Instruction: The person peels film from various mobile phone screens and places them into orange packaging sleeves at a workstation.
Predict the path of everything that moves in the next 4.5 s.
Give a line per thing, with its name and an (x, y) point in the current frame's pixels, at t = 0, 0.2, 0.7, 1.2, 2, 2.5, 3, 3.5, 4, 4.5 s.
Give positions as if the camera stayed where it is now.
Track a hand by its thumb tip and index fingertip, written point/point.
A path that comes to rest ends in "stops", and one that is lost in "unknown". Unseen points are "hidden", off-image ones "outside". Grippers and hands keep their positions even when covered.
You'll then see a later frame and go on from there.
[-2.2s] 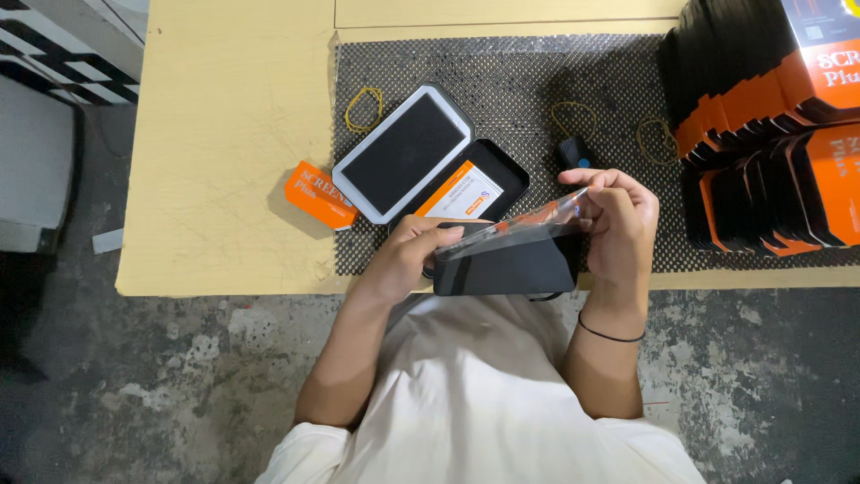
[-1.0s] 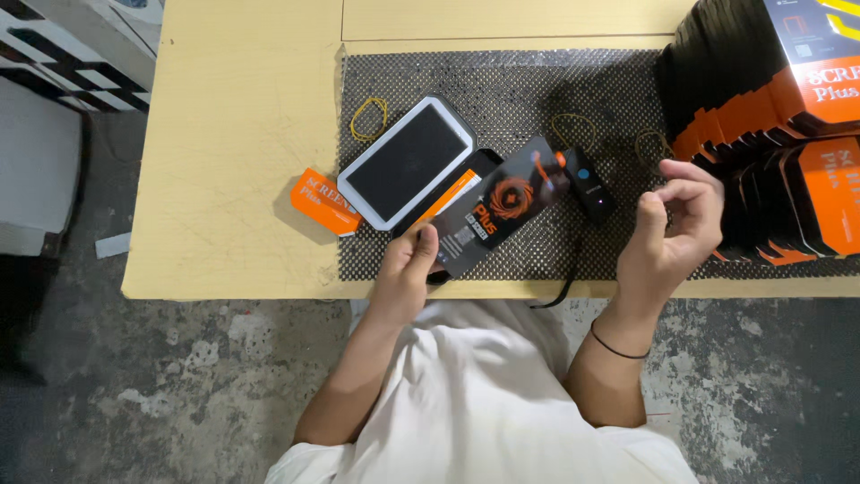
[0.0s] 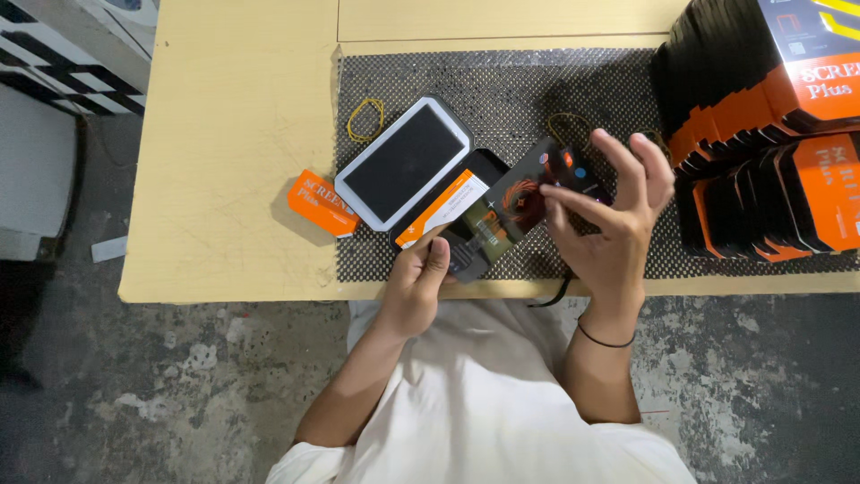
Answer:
phone LCD screen with orange back and flex cable: (513, 208) (512, 215) (509, 253) (534, 278) (539, 199) (507, 180) (500, 182) (502, 180) (542, 162) (519, 170)
left hand: (439, 242)/(456, 220) (444, 246)/(464, 223) (425, 219)/(462, 234) (457, 246)/(494, 250) (499, 297)/(502, 255) (497, 262)/(498, 286) (468, 258)/(487, 285) (497, 272)/(494, 272) (495, 332)/(494, 296) (510, 358)/(518, 345)
right hand: (552, 194)/(543, 190) (573, 185)/(568, 184) (606, 310)/(568, 229) (590, 293)/(589, 272) (558, 203)/(543, 219) (501, 218)/(505, 195) (490, 225)/(497, 201) (489, 221)/(496, 196) (537, 188)/(543, 179) (514, 190)/(517, 181)

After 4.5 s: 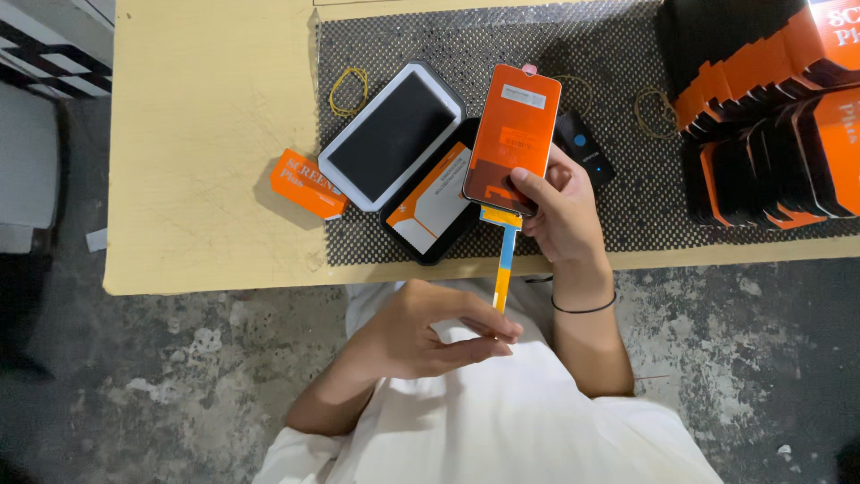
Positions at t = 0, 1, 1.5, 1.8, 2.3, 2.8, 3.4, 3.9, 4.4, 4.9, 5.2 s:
phone LCD screen with orange back and flex cable: (512, 141) (513, 140) (512, 141) (508, 144) (467, 187) (448, 227) (481, 177) (466, 172) (404, 145) stops
black handheld barcode scanner: (585, 148) (585, 148) (585, 148) (585, 148) (585, 148) (585, 148) (585, 148) (585, 148) (580, 157) (580, 155) (588, 168)
left hand: (506, 344)/(514, 332) (516, 342)/(523, 324) (514, 344)/(520, 323) (524, 332)/(524, 310) (472, 246)/(480, 245) (486, 280)/(479, 257) (452, 254)/(435, 179) (469, 256)/(434, 180) (435, 217)/(392, 159) stops
right hand: (508, 164)/(511, 153) (509, 166)/(509, 155) (510, 167)/(508, 153) (506, 168)/(505, 155) (505, 199)/(466, 190) (489, 220)/(450, 241) (503, 217)/(476, 205) (496, 207)/(467, 195) (559, 176)/(587, 147) (568, 164)/(577, 143) (570, 166)/(580, 148)

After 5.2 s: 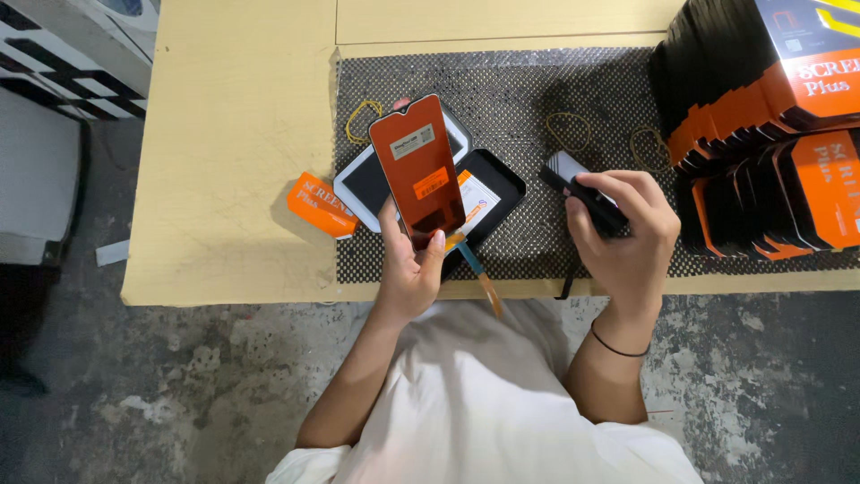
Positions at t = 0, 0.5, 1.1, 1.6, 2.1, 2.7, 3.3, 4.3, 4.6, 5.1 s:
phone LCD screen with orange back and flex cable: (418, 171) (416, 169) (413, 169) (413, 168) (411, 169) (414, 171) (494, 222) (524, 270) (530, 295) (530, 203)
black handheld barcode scanner: (585, 194) (592, 243) (609, 275) (609, 279) (606, 276) (586, 190) stops
left hand: (441, 232)/(406, 181) (443, 234)/(406, 183) (438, 232)/(406, 186) (439, 233)/(405, 185) (438, 232)/(404, 184) (442, 237)/(404, 182) (468, 290)/(469, 228) (445, 299)/(488, 235) (443, 295)/(485, 251) (393, 245)/(411, 219)
right hand: (569, 193)/(578, 176) (567, 243)/(578, 229) (592, 279)/(600, 260) (594, 281)/(599, 263) (589, 277)/(595, 261) (578, 201)/(590, 173) (547, 216)/(528, 171) (613, 237)/(562, 163) (596, 295)/(567, 288) (557, 200)/(583, 163)

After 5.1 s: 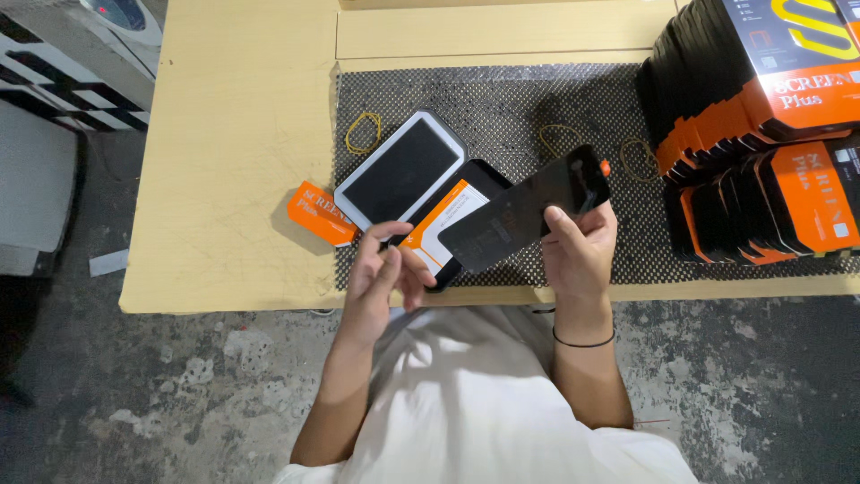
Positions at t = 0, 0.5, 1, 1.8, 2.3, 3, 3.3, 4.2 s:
phone LCD screen with orange back and flex cable: (524, 211) (480, 203) (459, 220) (455, 225) hidden hidden hidden hidden
black hinged case with yellow logo: (427, 194) (427, 194) (428, 200) (443, 211) (450, 217) (459, 224) (457, 222) (471, 211)
left hand: (391, 252)/(409, 227) (355, 202)/(338, 177) (370, 212)/(360, 191) (380, 225)/(386, 210) (441, 274)/(444, 266) (480, 270)/(445, 210) (477, 271)/(446, 213) (466, 270)/(456, 214)
right hand: (550, 208)/(574, 173) (498, 201)/(537, 153) (475, 214)/(508, 167) (475, 218)/(503, 189) (531, 187)/(555, 156) (483, 212)/(514, 172) (479, 212)/(514, 171) (499, 204)/(520, 151)

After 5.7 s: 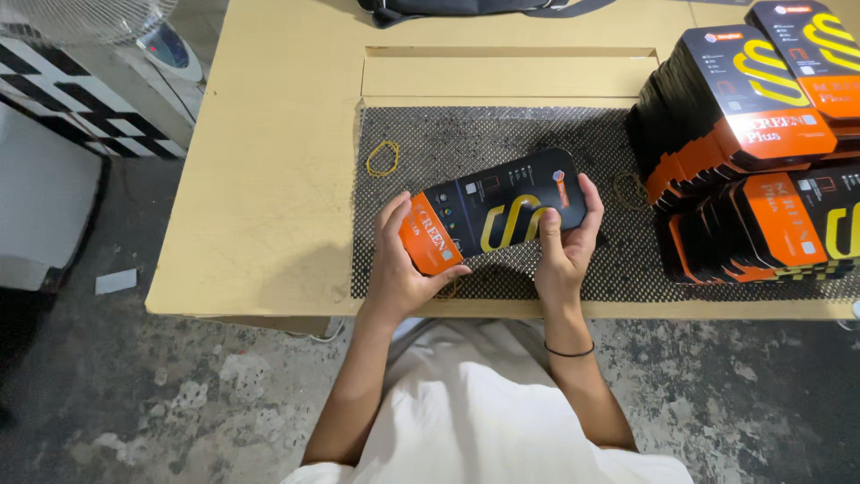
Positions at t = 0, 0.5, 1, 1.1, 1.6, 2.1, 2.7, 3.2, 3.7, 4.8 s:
black hinged case with yellow logo: (497, 208) (491, 219) (484, 222) (484, 223) (477, 223) (474, 223) (456, 216) (563, 202) (751, 199) outside
orange Screen Plus packaging sleeve: (430, 235) (426, 247) (422, 252) (425, 253) (428, 249) (427, 248) (414, 248) (513, 251) (672, 243) (811, 215)
left hand: (470, 270)/(410, 200) (466, 287)/(417, 212) (464, 297)/(416, 218) (465, 300)/(417, 218) (469, 292)/(426, 213) (464, 283)/(420, 220) (469, 279)/(418, 229) (455, 300)/(425, 237) (455, 273)/(428, 231) (448, 257)/(435, 230)
right hand: (556, 209)/(587, 178) (543, 215)/(565, 179) (540, 219)/(563, 184) (537, 222)/(561, 184) (522, 231)/(542, 193) (523, 226)/(544, 189) (474, 271)/(501, 212) (578, 243)/(618, 191) (776, 256)/(845, 238) outside

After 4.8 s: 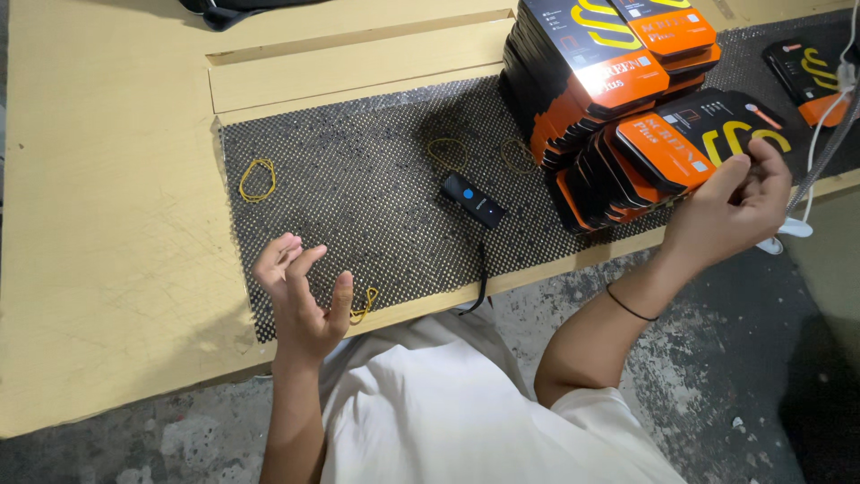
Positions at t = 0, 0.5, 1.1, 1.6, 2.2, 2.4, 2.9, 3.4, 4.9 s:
black hinged case with yellow logo: (712, 141) (675, 143) stops
left hand: (344, 275)/(323, 250) (345, 278)/(325, 250) (345, 276)/(330, 252) (330, 279)/(332, 274) (361, 290)/(355, 286) (364, 282)/(356, 277) stops
right hand: (746, 163)/(750, 142) (715, 176)/(709, 164) (713, 171)/(712, 159) (574, 220)/(581, 214) (363, 283)/(354, 274) (365, 273)/(356, 271) stops

